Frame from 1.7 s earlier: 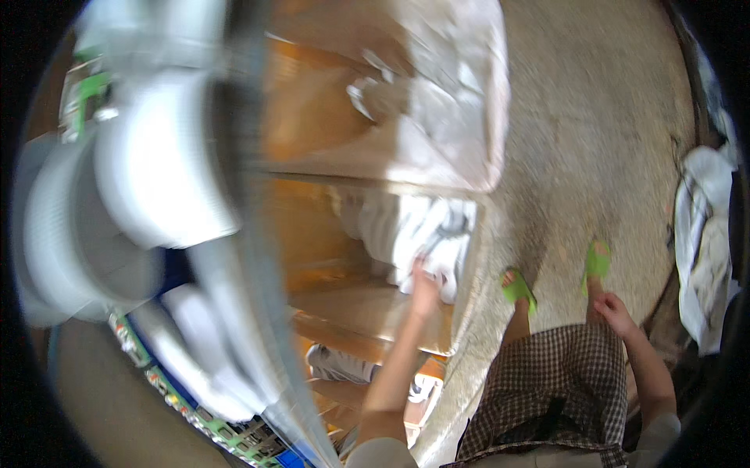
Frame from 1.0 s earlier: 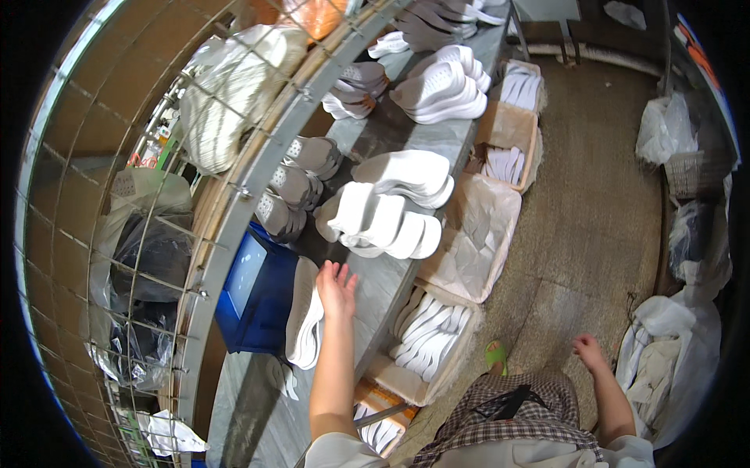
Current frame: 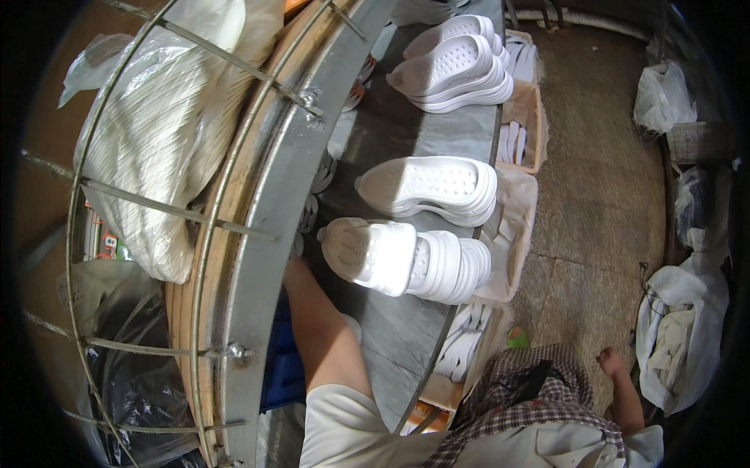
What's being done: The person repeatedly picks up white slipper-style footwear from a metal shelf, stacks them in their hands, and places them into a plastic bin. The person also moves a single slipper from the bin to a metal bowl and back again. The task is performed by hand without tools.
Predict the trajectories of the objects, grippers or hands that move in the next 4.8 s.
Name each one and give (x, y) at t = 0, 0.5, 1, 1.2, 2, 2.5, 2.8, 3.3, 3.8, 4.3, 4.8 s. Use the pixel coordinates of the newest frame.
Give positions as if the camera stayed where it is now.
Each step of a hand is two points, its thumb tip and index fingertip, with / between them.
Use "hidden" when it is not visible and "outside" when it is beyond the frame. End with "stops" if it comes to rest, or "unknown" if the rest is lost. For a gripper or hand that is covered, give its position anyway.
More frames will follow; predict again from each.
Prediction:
stack of white shoe soles: (295, 246) (279, 236) (303, 341) (363, 415) (576, 467) (582, 459) (580, 444) (583, 434) (584, 430) (588, 442) (582, 442)
left hand: (272, 247)/(281, 243) (265, 242)/(277, 238) (283, 359)/(312, 342) (346, 440)/(376, 414) (522, 463)/(520, 438) (532, 444)/(541, 417) (532, 413)/(554, 396) (543, 399)/(562, 389) (544, 400)/(562, 390) (540, 396)/(556, 368) (524, 413)/(542, 381)
right hand: (601, 359)/(604, 356) (592, 344)/(595, 340) (591, 347)/(592, 336) (573, 361)/(566, 340) (602, 434)/(568, 406) (613, 421)/(584, 392) (612, 388)/(577, 400) (605, 378)/(579, 406) (612, 380)/(578, 397) (621, 411)/(604, 395) (601, 434)/(601, 384)

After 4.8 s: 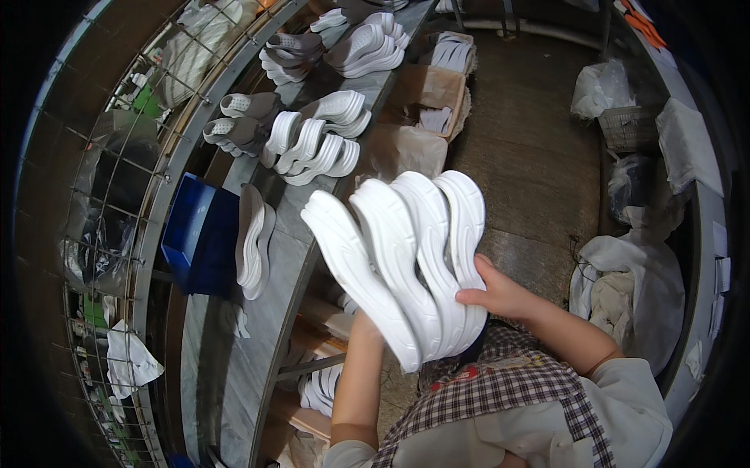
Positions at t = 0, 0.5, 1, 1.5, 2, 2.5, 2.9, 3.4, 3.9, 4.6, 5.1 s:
stack of white shoe soles: (405, 264) (402, 252) (428, 282) (414, 282) (455, 252) (457, 258) (440, 265) (448, 259) (418, 283) (437, 238) (459, 214)
white sole with grey tread: hidden hidden hidden hidden (354, 310) (354, 299) (352, 297) (344, 295) hidden hidden hidden
single white shoe sole: (281, 135) (281, 135) (281, 135) (281, 135) (281, 135) (281, 135) (281, 135) (281, 135) (281, 135) (280, 134) (307, 130)
left hand: (368, 260)/(395, 248) (359, 261)/(384, 246) (373, 279)/(397, 264) (374, 270)/(398, 255) (377, 264)/(406, 245) (349, 285)/(385, 255) (340, 273)/(388, 251) (326, 271)/(380, 245) (392, 267)/(384, 247) (292, 160)/(256, 148) (314, 181)/(287, 151)
right hand: (454, 296)/(456, 257) (457, 301)/(458, 247) (473, 250)/(456, 221) (476, 283)/(454, 256) (502, 276)/(464, 246) (506, 274)/(459, 251) (498, 276)/(453, 259) (504, 271)/(462, 252) (466, 283)/(439, 260) (442, 247)/(438, 234) (468, 230)/(464, 209)

